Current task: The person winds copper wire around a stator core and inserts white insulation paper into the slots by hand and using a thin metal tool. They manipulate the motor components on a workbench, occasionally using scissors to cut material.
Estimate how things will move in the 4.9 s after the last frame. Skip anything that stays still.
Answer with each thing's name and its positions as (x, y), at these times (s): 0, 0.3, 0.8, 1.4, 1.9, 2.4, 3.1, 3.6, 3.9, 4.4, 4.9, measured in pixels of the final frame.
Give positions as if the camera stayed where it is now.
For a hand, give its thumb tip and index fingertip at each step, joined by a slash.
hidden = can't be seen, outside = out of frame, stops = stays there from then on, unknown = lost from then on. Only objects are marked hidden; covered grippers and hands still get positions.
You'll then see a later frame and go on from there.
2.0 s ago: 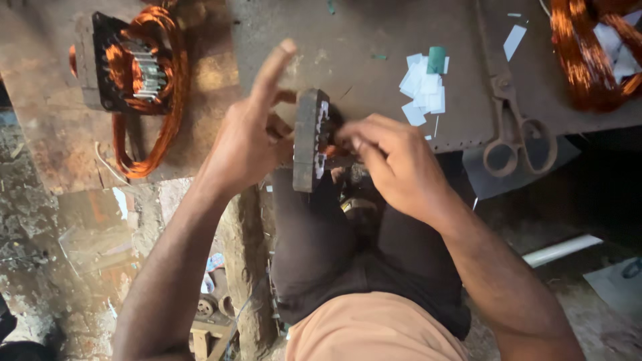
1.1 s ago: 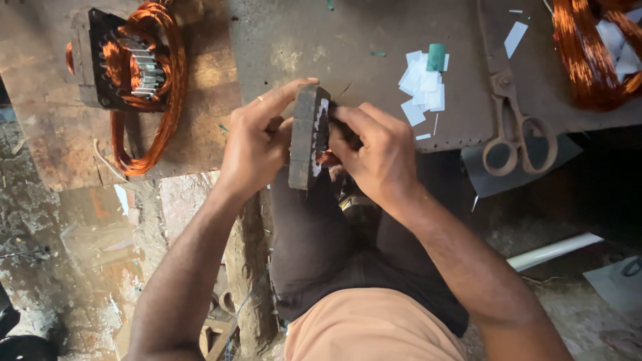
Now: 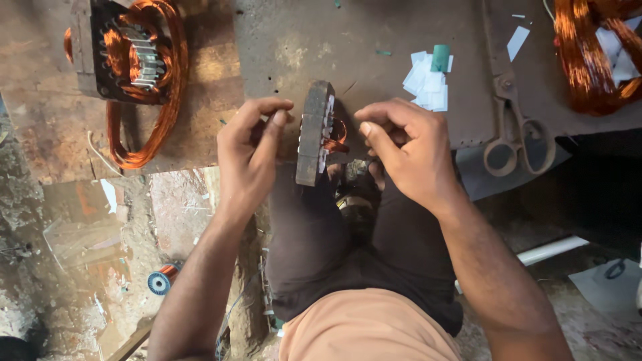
red-handled screwdriver: hidden hidden hidden hidden hidden (549, 21) (339, 173) hidden hidden hidden (370, 184)
left hand: (282, 115)/(288, 103) (277, 130)/(279, 105) (317, 156)/(304, 101) (315, 158)/(289, 112) (310, 153)/(302, 114) (317, 153)/(306, 116) (320, 154)/(308, 118) (319, 153)/(310, 120) (318, 153)/(307, 119) (317, 154)/(306, 121) (316, 151)/(305, 116)
right hand: (368, 127)/(361, 117) (363, 159)/(361, 151) (335, 156)/(338, 144) (328, 161)/(336, 149) (520, 19)/(526, 7) (534, 5)/outside (347, 181)/(336, 156) (346, 168)/(329, 149) (348, 170)/(331, 152) (345, 165)/(332, 148) (338, 164)/(343, 146)

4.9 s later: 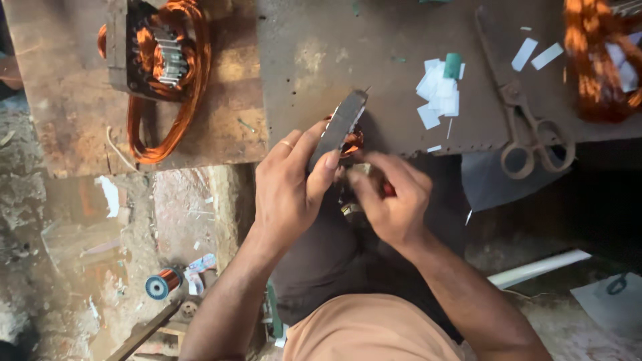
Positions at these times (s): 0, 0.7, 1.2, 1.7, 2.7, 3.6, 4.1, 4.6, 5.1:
copper wire coil: (352, 143) (357, 133) (333, 115) (355, 143) (359, 138) (360, 139) (364, 160) (366, 149) (368, 152)
red-handled screwdriver: (386, 188) hidden hidden (431, 26) (418, 20) stops
left hand: (340, 151)/(330, 118) (346, 154)/(333, 117) (346, 155)/(335, 118) (344, 154)/(330, 115) (343, 153)/(330, 110) (351, 147)/(335, 106) (349, 153)/(337, 117) (341, 145)/(325, 111) (311, 111)/(311, 91)
right hand: (356, 166)/(363, 150) (345, 154)/(349, 144) (348, 150)/(355, 146) (408, 45)/outside (347, 155)/(348, 147) (352, 148)/(365, 123) (389, 181)/(384, 178) (387, 156)/(392, 146) (394, 165)/(405, 143)

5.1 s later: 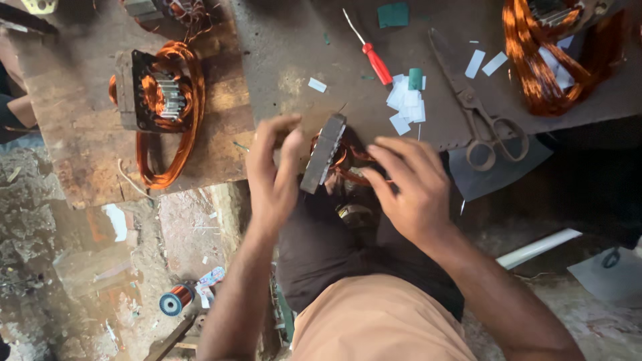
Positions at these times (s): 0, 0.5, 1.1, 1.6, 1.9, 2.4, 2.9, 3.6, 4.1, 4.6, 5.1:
grey stator core: (323, 153) (328, 150) (326, 153) (327, 149) (326, 151) (331, 140) (333, 139) (340, 143) (338, 141) (333, 144) (330, 144)
copper wire coil: (349, 163) (346, 160) (342, 162) (341, 160) (344, 161) (376, 157) (382, 152) (382, 147) (364, 165) (393, 167) (382, 178)
left hand: (298, 134)/(296, 117) (319, 142)/(327, 123) (325, 146)/(327, 123) (322, 144)/(321, 126) (297, 138)/(313, 107) (350, 146)/(330, 105) (354, 147)/(335, 105) (361, 149)/(343, 103) (357, 146)/(336, 112) (355, 151)/(333, 113) (349, 150)/(329, 117)
right hand: (373, 172)/(378, 152) (350, 149)/(361, 142) (348, 151)/(356, 152) (345, 149)/(362, 158) (345, 159)/(352, 150) (340, 172)/(342, 154) (344, 168)/(344, 158) (343, 163)/(351, 168) (354, 155)/(354, 145) (450, 176)/(432, 181) (431, 184)/(425, 182)

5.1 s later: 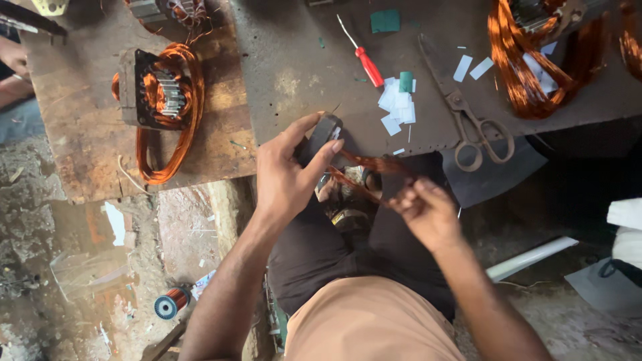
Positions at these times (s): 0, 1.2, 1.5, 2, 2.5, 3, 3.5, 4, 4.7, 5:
grey stator core: (320, 141) (311, 139) (314, 137) (310, 133) (311, 135) (311, 144) (311, 142) (311, 145) stops
copper wire coil: (373, 178) (377, 167) (381, 166) (339, 169) (390, 159) (356, 163) (333, 154) (333, 152) (343, 152) (354, 162)
left hand: (338, 146)/(319, 115) (329, 137)/(306, 106) (330, 139)/(310, 113) (328, 135)/(306, 117) (328, 135)/(309, 113) (308, 136)/(307, 121) (305, 136)/(309, 125) (307, 139)/(312, 123) (306, 147)/(316, 134) (308, 153)/(318, 136)
right hand: (421, 184)/(415, 182) (338, 153)/(338, 140) (342, 154)/(345, 144) (350, 149)/(347, 139) (328, 163)/(327, 151) (355, 96)/(354, 76) (350, 156)/(344, 146) (341, 152)/(342, 149) (354, 157)/(355, 147) (365, 161)/(367, 151)

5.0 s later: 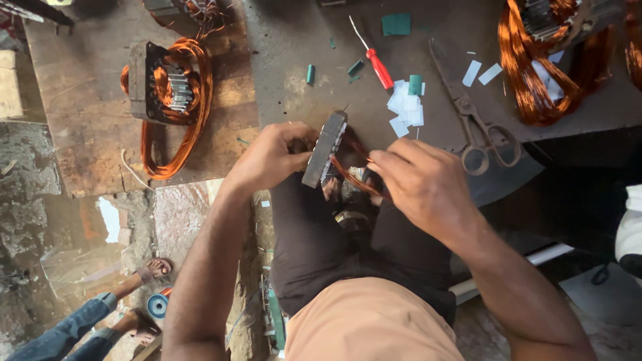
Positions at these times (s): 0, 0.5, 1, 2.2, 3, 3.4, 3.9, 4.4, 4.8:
grey stator core: (324, 149) (313, 157) stops
copper wire coil: (359, 167) (428, 196) (369, 214) (362, 172) (376, 115) (370, 106) (364, 129) (368, 129) (362, 131)
left hand: (313, 158)/(323, 141) (338, 223)/(333, 223) (341, 208)/(347, 179) (252, 172)/(279, 184) (278, 86)/(307, 111) (260, 74)/(297, 89) (294, 84)/(339, 100) (276, 100)/(319, 106) (271, 96)/(315, 101)
right hand: (371, 167)/(374, 157) (449, 197)/(455, 186) (394, 228)/(400, 212) (484, 161)/(453, 164) (477, 133)/(476, 113) (382, 149)/(370, 126) (386, 132)/(391, 96) (409, 96)/(402, 64) (376, 116)/(373, 73)

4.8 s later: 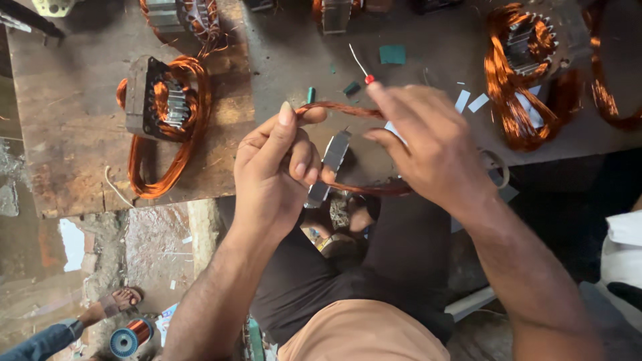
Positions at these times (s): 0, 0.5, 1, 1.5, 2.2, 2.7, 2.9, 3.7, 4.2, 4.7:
copper wire coil: (366, 148) (363, 143) (352, 127) (364, 136) (375, 144) (384, 149) (391, 161) (392, 149) (383, 187) (391, 179)
left hand: (280, 111)/(321, 118) (281, 111)/(321, 121) (251, 81)/(293, 91) (279, 88)/(318, 103) (315, 99)/(349, 116) (332, 133)/(372, 146) (327, 135)/(366, 148) (329, 117)/(358, 141) (361, 152)/(375, 167) (340, 134)/(352, 159)
right hand: (379, 135)/(379, 94) (404, 108)/(404, 80) (375, 185)/(363, 160) (384, 195)/(377, 167) (407, 147)/(421, 114) (428, 144)/(405, 132) (466, 163)/(436, 177) (464, 138)/(442, 139) (445, 166)/(423, 162) (432, 215)/(421, 205)

